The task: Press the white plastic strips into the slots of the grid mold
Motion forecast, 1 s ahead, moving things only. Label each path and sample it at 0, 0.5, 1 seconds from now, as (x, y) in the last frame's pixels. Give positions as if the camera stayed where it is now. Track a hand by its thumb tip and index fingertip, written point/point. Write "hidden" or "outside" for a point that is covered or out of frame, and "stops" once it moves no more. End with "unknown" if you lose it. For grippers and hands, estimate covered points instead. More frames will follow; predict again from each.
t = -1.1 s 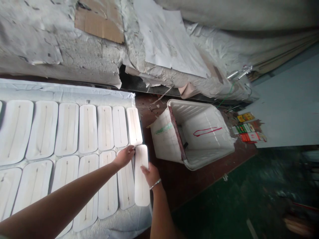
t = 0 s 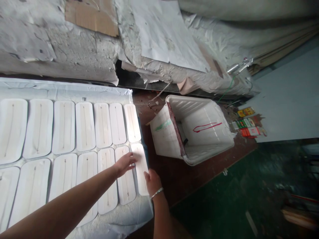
left hand: (136, 159)/(136, 155) (132, 148)/(128, 150) (134, 147)/(129, 149)
right hand: (146, 173)/(145, 178) (144, 171)/(145, 173) (146, 178)/(149, 185)

